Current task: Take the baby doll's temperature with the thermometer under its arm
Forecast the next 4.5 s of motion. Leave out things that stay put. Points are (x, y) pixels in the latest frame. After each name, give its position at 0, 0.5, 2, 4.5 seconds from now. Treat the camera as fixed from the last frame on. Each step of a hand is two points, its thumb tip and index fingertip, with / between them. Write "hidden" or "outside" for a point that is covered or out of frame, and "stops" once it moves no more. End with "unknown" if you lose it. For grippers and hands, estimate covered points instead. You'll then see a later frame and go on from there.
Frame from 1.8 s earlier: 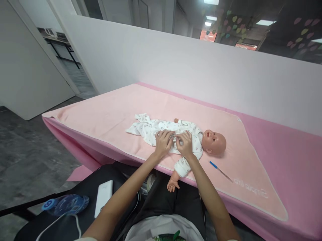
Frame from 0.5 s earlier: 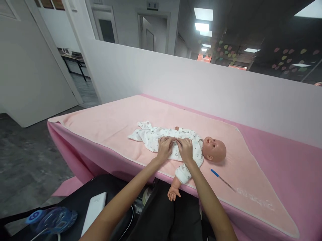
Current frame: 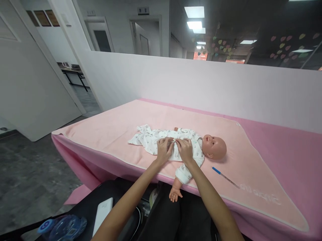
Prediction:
right hand: (176, 141)/(174, 141) (177, 142)/(174, 139) (179, 143)/(177, 143) (237, 183)/(236, 186)

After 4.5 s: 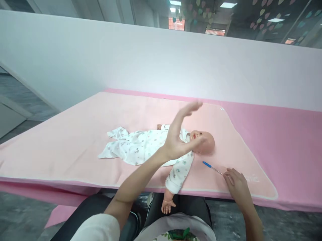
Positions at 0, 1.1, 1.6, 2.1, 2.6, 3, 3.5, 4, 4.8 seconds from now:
thermometer with blue tip: (215, 170) (245, 136) (192, 159) (254, 152) (200, 178) (213, 167) (210, 163) (209, 166) (209, 166)
right hand: (226, 174)/(225, 175) (221, 130)/(218, 127) (203, 153)/(199, 150) (203, 153)/(198, 139) (195, 173)/(195, 180) (212, 167)/(207, 164) (206, 161)/(200, 152) (182, 143)/(182, 136) (184, 143)/(182, 139)

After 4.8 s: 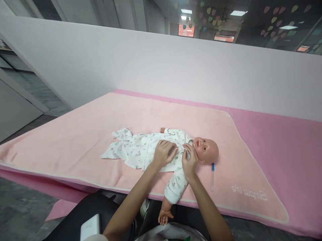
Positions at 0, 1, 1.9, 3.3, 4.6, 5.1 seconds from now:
thermometer with blue tip: (212, 177) (212, 177) (212, 177) (212, 177) (212, 177) (227, 176)
left hand: (177, 149)/(176, 149) (171, 153)/(172, 154) (172, 155)/(175, 152) (163, 157)/(164, 154) (181, 148)/(184, 149) (181, 151)/(179, 152)
right hand: (187, 150)/(185, 145) (175, 155)/(173, 153) (178, 154)/(174, 154) (181, 155)/(177, 154) (212, 192)/(215, 190) (235, 180)/(235, 181)

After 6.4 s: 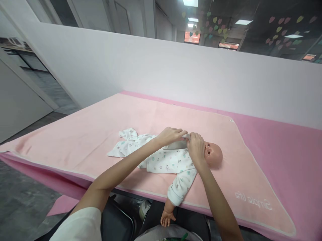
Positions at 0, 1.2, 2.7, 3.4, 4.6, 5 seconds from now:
left hand: (184, 138)/(184, 134) (185, 137)/(186, 137) (180, 132)/(177, 136) stops
right hand: (189, 139)/(189, 140) (195, 138)/(192, 139) (217, 142)/(206, 145) (217, 143)/(208, 146) (219, 142)/(212, 144) (220, 143)/(209, 144)

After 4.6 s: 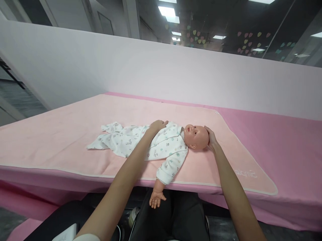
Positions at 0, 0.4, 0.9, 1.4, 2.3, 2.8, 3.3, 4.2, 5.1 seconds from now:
thermometer with blue tip: hidden hidden hidden hidden hidden hidden hidden (195, 114) (203, 154)
left hand: (168, 122)/(165, 129) (168, 122)/(165, 129) (168, 122)/(165, 129) (168, 122)/(165, 129) (166, 121)/(165, 126) (179, 135)/(179, 133) unknown
right hand: (205, 125)/(199, 128) (205, 125)/(196, 128) (208, 125)/(201, 128) (207, 126)/(200, 128) (205, 126)/(197, 129) (204, 126)/(199, 128) (174, 127)/(175, 131) (212, 116)/(212, 115) (202, 146)/(198, 146)

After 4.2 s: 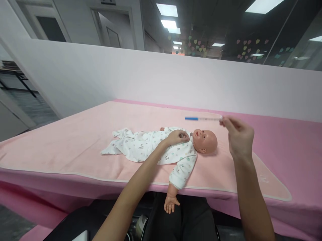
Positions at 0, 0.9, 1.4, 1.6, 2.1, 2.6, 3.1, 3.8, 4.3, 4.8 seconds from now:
thermometer with blue tip: (204, 119) (212, 158) stops
left hand: (188, 140)/(188, 140) (186, 135)/(186, 135) (185, 134)/(185, 133) (184, 133)/(185, 133) (186, 137)/(188, 136) (185, 141)/(188, 136) (186, 137)/(186, 135) (186, 140)/(187, 136) (185, 138)/(185, 134) (162, 151)/(165, 145)
right hand: (223, 122)/(222, 120) (211, 150)/(208, 150) (186, 142)/(184, 137) (187, 143)/(185, 136) (187, 140)/(186, 136) (188, 140)/(186, 135) (187, 140)/(186, 135) (189, 138)/(186, 136) (186, 139)/(183, 136) (188, 139)/(184, 135)

